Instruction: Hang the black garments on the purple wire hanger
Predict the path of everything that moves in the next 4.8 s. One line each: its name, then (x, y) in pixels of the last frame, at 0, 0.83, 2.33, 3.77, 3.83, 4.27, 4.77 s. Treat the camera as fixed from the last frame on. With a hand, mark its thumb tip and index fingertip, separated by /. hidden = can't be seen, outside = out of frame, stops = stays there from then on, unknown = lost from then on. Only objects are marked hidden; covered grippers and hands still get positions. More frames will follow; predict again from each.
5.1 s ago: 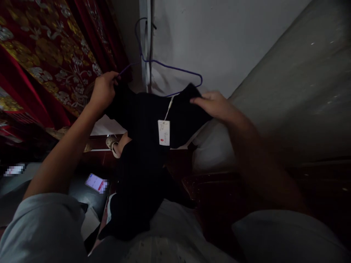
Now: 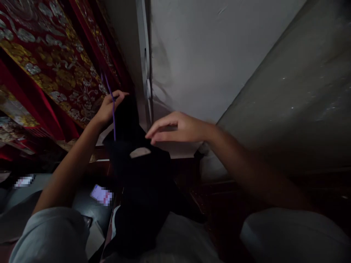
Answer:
black garment: (140, 186) (150, 149) (151, 145) (146, 141) stops
purple wire hanger: (113, 110) (175, 65) (149, 89) stops
right hand: (154, 141)/(147, 142) (218, 77)/(215, 86) (156, 144)/(165, 157) (157, 145)/(157, 148) (157, 146)/(157, 149) (154, 150)/(156, 157) (154, 147)/(155, 154)

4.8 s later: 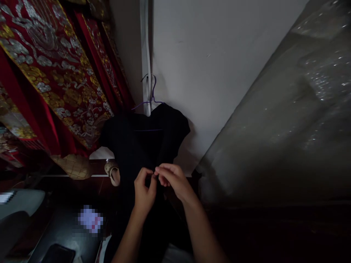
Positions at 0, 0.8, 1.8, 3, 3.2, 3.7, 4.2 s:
black garment: (145, 162) (145, 165) (155, 196) (150, 208) (150, 210) (147, 189) (150, 190)
purple wire hanger: (149, 110) (149, 110) (149, 110) (149, 110) (149, 110) (149, 110) (165, 107)
left hand: (154, 174)/(155, 178) (148, 126)/(150, 114) (132, 156)/(133, 160) (170, 170)/(167, 168) (161, 178)/(158, 179) (129, 157)/(122, 162) (119, 134)/(121, 137)
right hand: (154, 167)/(155, 175) (153, 117)/(155, 126) (142, 186)/(149, 190) (176, 164)/(166, 165) (171, 170)/(177, 167) (161, 118)/(162, 124) (176, 129)/(186, 136)

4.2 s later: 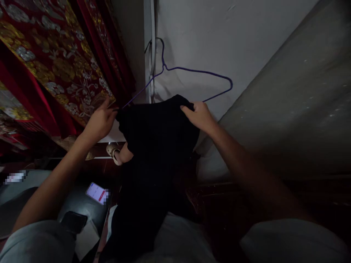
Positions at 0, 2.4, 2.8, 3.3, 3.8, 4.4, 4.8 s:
black garment: (151, 168) (154, 149) (155, 147) (160, 145) (145, 173) (142, 188) (145, 169)
purple wire hanger: (169, 82) (151, 77) (159, 61) (170, 47) (113, 93) (117, 138) (131, 117)
left hand: (118, 113)/(121, 117) (122, 96)/(125, 96) (115, 86)/(119, 87) (119, 85)/(124, 79) (113, 96)/(133, 98) (105, 140)/(118, 140) (117, 113)/(107, 88)
right hand: (180, 107)/(191, 114) (233, 77)/(200, 97) (216, 76)/(211, 81) (261, 65)/(242, 73) (164, 187)/(162, 171) (164, 131)/(159, 133) (198, 94)/(191, 106)

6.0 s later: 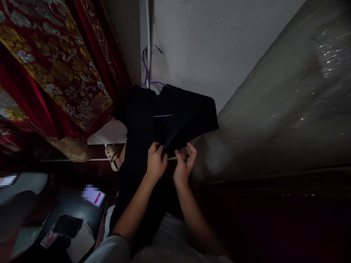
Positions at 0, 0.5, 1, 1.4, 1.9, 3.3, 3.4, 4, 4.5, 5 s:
black garment: (144, 157) (152, 162) (153, 149) (154, 163) (147, 157) (153, 153) (152, 153) (139, 172) (137, 176) (136, 184)
left hand: (163, 154)/(166, 151) (147, 150)/(152, 144) (166, 157)/(154, 148) (168, 146)/(154, 143) (154, 94)/(141, 97) (156, 109)/(153, 99) (159, 106)/(153, 96) (117, 110)/(117, 109) (125, 126)/(122, 121) (117, 141)/(115, 146)
right hand: (179, 150)/(185, 142) (159, 156)/(160, 151) (161, 157)/(162, 159) (161, 158)/(163, 160) (164, 155)/(164, 154) (266, 104)/(258, 105) (256, 111)/(249, 112) (156, 147)/(156, 152) (160, 152)/(162, 158) (155, 145)/(153, 140)

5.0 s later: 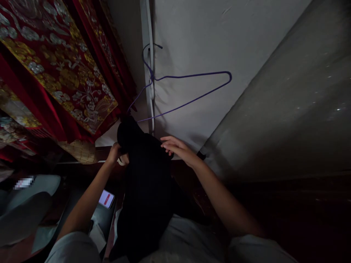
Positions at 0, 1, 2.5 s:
black garment: (145, 186) (152, 190) (150, 191)
left hand: (124, 143)/(122, 148) (150, 151)/(154, 153) (125, 141)/(114, 141)
right hand: (163, 146)/(160, 140) (160, 150)/(156, 146) unknown

